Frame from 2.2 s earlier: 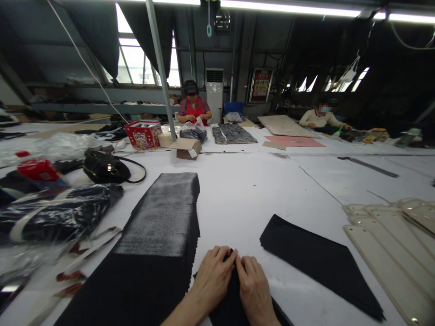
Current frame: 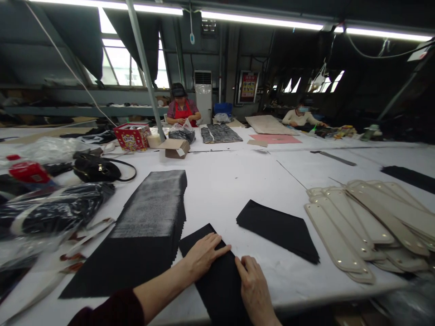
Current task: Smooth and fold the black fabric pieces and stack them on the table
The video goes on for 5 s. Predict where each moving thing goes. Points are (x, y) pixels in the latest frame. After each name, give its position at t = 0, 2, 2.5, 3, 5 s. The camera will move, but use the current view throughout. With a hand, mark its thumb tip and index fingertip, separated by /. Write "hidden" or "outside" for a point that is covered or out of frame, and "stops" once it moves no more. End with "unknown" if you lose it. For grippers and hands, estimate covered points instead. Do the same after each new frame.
black fabric piece: (219, 281) (221, 279) (246, 258) (267, 240) (281, 230)
right hand: (244, 270)/(235, 260) (240, 280)/(242, 263) unknown

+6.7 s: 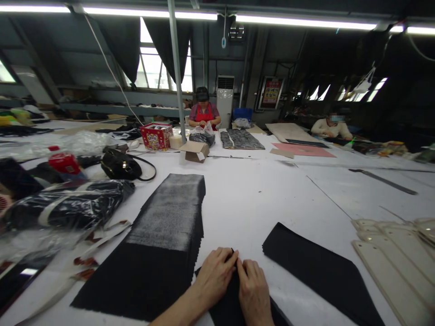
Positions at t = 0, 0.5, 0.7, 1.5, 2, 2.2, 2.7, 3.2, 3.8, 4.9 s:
black fabric piece: (232, 303) (232, 302) (231, 303) (232, 314) (240, 320) (243, 325) outside outside outside outside
left hand: (233, 267)/(242, 254) (232, 266)/(239, 253) (232, 266)/(238, 252) (229, 269)/(240, 257) (232, 277)/(244, 262) (235, 277)/(246, 263) (238, 286)/(254, 275) (248, 296)/(264, 289) (258, 317)/(280, 312) (228, 268)/(242, 264)
right hand: (243, 273)/(235, 259) (242, 273)/(235, 259) (243, 272)/(234, 261) (248, 280)/(239, 264) (259, 296)/(248, 276) (263, 301)/(251, 281) (275, 318)/(261, 297) outside/(273, 314) outside outside

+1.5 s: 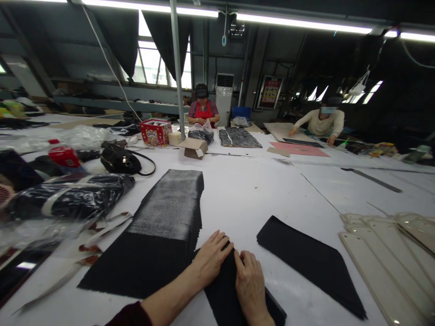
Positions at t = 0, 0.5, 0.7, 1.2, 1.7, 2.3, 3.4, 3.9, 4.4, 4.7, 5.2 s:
black fabric piece: (228, 292) (234, 297) (237, 300) (243, 307) (250, 318) outside (244, 306) (270, 286) (295, 268) (318, 257) (315, 262)
left hand: (226, 255)/(236, 246) (228, 263)/(239, 250) (230, 263)/(241, 251) (233, 271)/(248, 261) (242, 279)/(256, 273) (250, 296)/(270, 291) (224, 255)/(238, 251) (235, 267)/(236, 267) (276, 241)/(273, 244) (289, 225)/(291, 228) (263, 231)/(264, 228)
right hand: (242, 265)/(234, 252) (252, 279)/(242, 262) (256, 283)/(245, 266) (265, 296)/(254, 279) (275, 313)/(264, 293) outside/(276, 310) outside/(278, 321) unknown

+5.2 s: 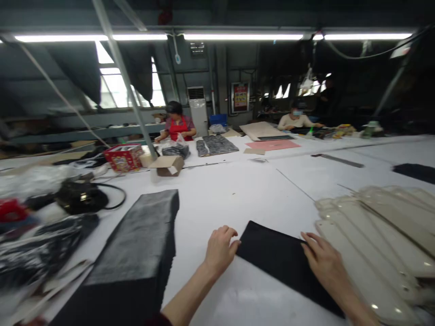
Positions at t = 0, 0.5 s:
black fabric piece: (285, 263) (270, 254)
black fabric piece: (112, 305) outside
left hand: (235, 242)/(236, 238) (134, 306)/(137, 305)
right hand: (304, 247)/(300, 236) (224, 293)/(222, 281)

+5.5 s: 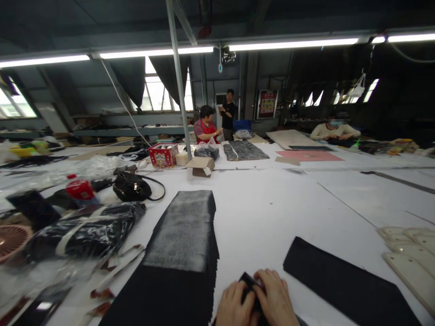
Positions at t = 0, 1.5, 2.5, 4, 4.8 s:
black fabric piece: (250, 306) outside (243, 309) (257, 325) outside
right hand: (261, 286)/(254, 282) (259, 294)/(248, 279) (257, 288)/(243, 275) (287, 310)/(271, 297) outside/(291, 317)

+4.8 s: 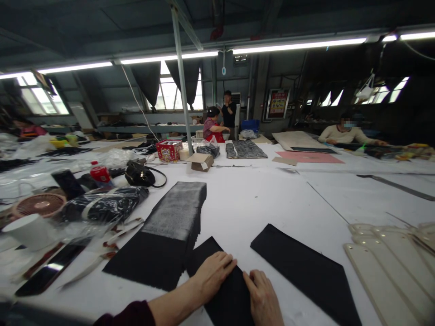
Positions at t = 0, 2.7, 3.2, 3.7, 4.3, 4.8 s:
black fabric piece: (228, 290) (302, 264) (274, 244) stops
black fabric piece: (150, 261) (150, 261) (150, 261) (146, 263) (157, 258) (191, 270)
left hand: (229, 273)/(240, 263) (280, 230)/(283, 232) (200, 239)/(200, 239) (166, 253)/(170, 254) (141, 237)/(142, 239) unknown
right hand: (253, 285)/(243, 275) (320, 249)/(309, 247) unknown

